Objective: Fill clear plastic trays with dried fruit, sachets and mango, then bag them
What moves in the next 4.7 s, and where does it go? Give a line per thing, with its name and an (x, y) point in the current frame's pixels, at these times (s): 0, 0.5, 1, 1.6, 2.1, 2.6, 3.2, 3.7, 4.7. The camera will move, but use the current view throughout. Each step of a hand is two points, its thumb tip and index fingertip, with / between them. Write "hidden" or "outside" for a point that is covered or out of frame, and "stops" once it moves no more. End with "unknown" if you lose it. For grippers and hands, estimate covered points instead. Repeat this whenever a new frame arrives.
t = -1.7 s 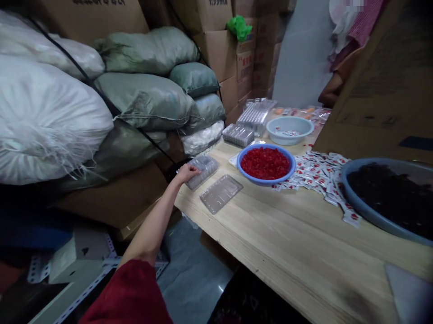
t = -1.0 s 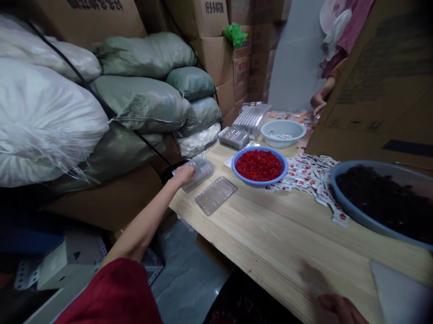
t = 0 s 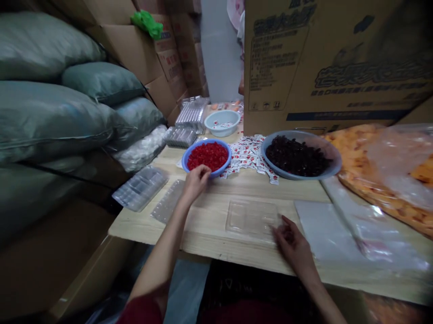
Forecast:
red dried fruit piece: hidden hidden (262, 194) (266, 199) (269, 204) stops
red dried fruit piece: hidden hidden hidden hidden hidden hidden (245, 185) (270, 213) (271, 214)
dark dried fruit piece: hidden hidden hidden hidden hidden hidden (294, 189) (277, 215) (277, 215)
left hand: (211, 174)/(212, 176) (217, 157)/(217, 159) (260, 195)/(262, 193) (232, 170)/(235, 168) (218, 157)/(217, 157) (213, 156)/(210, 155) (247, 184)/(245, 182) (265, 206)/(269, 205) (217, 156)/(216, 154)
right hand: (276, 228)/(281, 216) (314, 170)/(310, 168) (305, 156)/(301, 155) (270, 207)/(266, 208) (309, 160)/(305, 158) (298, 157)/(296, 160) (295, 191)/(300, 191) (285, 215)/(281, 214) (291, 227)/(286, 223)

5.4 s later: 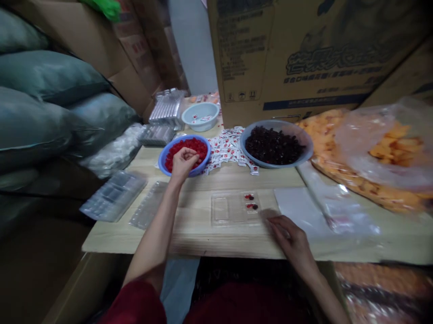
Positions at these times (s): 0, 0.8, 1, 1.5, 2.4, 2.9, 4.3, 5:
red dried fruit piece: (197, 157) (255, 216) stops
white and red sachet: hidden hidden hidden (225, 170) (238, 196) (236, 200) (237, 196) (237, 196)
white and red sachet: hidden hidden hidden (253, 170) (239, 217) stops
orange dried mango pieces: hidden hidden hidden hidden hidden hidden (381, 152) (371, 163)
left hand: (203, 160)/(201, 158) (223, 176)/(227, 174) (217, 165)/(222, 164) (227, 174)/(227, 169) (238, 192)/(237, 193) (240, 201)/(239, 200) unknown
right hand: (272, 226)/(267, 224) (262, 222)/(255, 213) (269, 201)/(264, 193) (256, 175)/(251, 171) (242, 226)/(235, 219) (261, 221)/(255, 214) (371, 147)/(376, 150) (378, 160)/(388, 162)

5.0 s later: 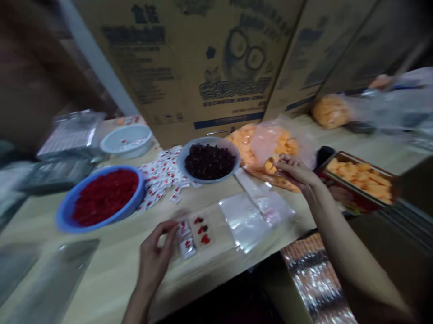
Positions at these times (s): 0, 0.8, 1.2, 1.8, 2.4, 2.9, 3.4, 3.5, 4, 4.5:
orange dried mango pieces: (271, 166) (162, 245) (166, 245) (167, 247) (152, 252) (154, 247) (165, 247) (165, 244) (157, 252) (157, 252)
left hand: (180, 228)/(180, 226) (160, 243)/(155, 247) (167, 247)/(165, 235) (169, 249)/(168, 247) (158, 258)/(157, 243) (151, 255)/(148, 247) (161, 257)/(164, 251) (161, 254)/(164, 245) (162, 249)/(169, 230) (166, 249)/(160, 231)
right hand: (273, 164)/(279, 163) (173, 236)/(178, 230) (177, 237)/(181, 234) (174, 245)/(179, 241) (152, 248)/(159, 242) (163, 250)/(160, 249) (173, 250)/(167, 256) (174, 248)/(166, 254) (172, 239)/(168, 235) (189, 228)/(176, 233)

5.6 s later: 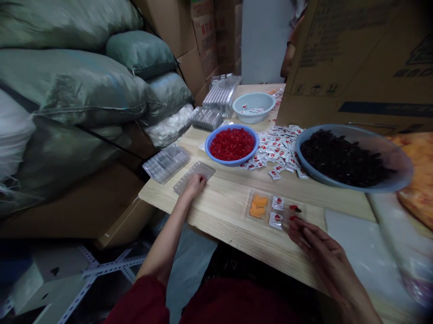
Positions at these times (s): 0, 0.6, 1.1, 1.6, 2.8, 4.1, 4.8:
clear plastic compartment tray: (275, 212) (275, 212) (275, 212) (275, 212) (275, 212) (275, 214) (262, 211)
clear plastic tray lid: (194, 177) (195, 178) (195, 178) (194, 179) (262, 212) (280, 214) (272, 212)
red dried fruit piece: (292, 207) (292, 207) (292, 207) (292, 207) hidden (295, 211) (281, 199)
dark dried fruit piece: (298, 210) (298, 210) (298, 210) (298, 210) hidden (303, 214) (286, 198)
red dried fruit piece: (296, 223) (296, 223) (296, 223) (296, 223) hidden (297, 234) (295, 219)
white and red sachet: (277, 202) (277, 202) (277, 202) (277, 202) (277, 202) (278, 204) (263, 199)
orange dried mango pieces: (258, 206) (258, 206) (258, 206) (258, 206) (258, 206) (258, 202) (249, 212)
left hand: (206, 182)/(206, 184) (209, 180)/(204, 185) (210, 179)/(205, 184) (208, 181)/(206, 184) (236, 212)/(240, 203) (256, 206)/(252, 200) (255, 217)/(254, 206)
right hand: (306, 230)/(297, 221) (300, 223)/(292, 216) (299, 225)/(291, 218) (298, 229)/(290, 221) (292, 230)/(299, 212) (297, 220)/(307, 204) (334, 247)/(336, 244)

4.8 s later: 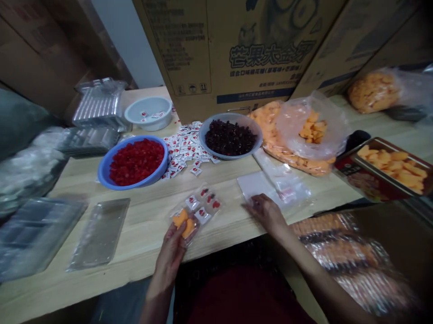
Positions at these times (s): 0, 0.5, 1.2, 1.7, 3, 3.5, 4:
clear plastic compartment tray: (196, 212) (191, 215) (211, 208) (224, 207) (247, 200) (258, 204) (267, 200)
clear plastic tray lid: (196, 212) (191, 214) (211, 207) (224, 207) (247, 200) (258, 203) (267, 199)
clear plastic packaging bag: (258, 188) (257, 191) (257, 195) (256, 194) (261, 192) (263, 196) (270, 198)
red dried fruit piece: (203, 193) (197, 196) (217, 188) (230, 189) hidden hidden hidden
dark dried fruit piece: (206, 190) (201, 192) (221, 186) (234, 187) hidden hidden hidden
red dried fruit piece: (208, 200) (204, 202) (223, 196) (235, 197) hidden hidden hidden
dark dried fruit piece: (212, 196) (207, 198) (227, 192) (240, 194) hidden hidden hidden
red dried fruit piece: (216, 204) (211, 207) (231, 202) (242, 203) hidden hidden hidden
white and red sachet: (191, 202) (187, 206) (207, 198) (220, 198) (245, 195) hidden hidden
white and red sachet: (202, 215) (198, 218) (217, 210) (230, 211) (256, 191) hidden hidden
orange dried mango pieces: (184, 222) (179, 227) (200, 218) (212, 217) (236, 212) (239, 215) (251, 210)
left hand: (189, 223)/(186, 213) (182, 229)/(180, 217) (204, 220)/(201, 210) (217, 216)/(214, 207) (240, 211)/(237, 203) (249, 215)/(244, 204) (253, 221)/(251, 214)
right hand: (248, 205)/(249, 201) (257, 202)/(255, 204) (250, 198)/(257, 201) (257, 195)/(260, 198) (252, 204)/(253, 208) (239, 200)/(238, 205) (257, 214)/(255, 218)

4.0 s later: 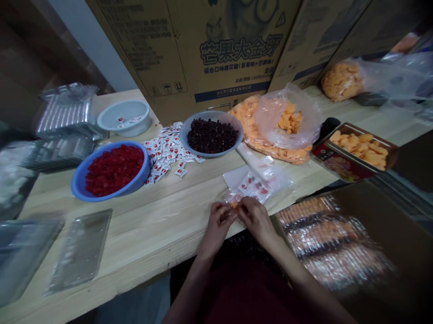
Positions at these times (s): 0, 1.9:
clear plastic compartment tray: (249, 193) (392, 316)
clear plastic tray lid: (249, 193) (392, 315)
clear plastic packaging bag: (250, 192) outside
orange dried mango pieces: (235, 205) (385, 303)
left hand: (237, 215)/(235, 209) (366, 293)/(374, 288)
right hand: (240, 209)/(239, 212) outside/(407, 313)

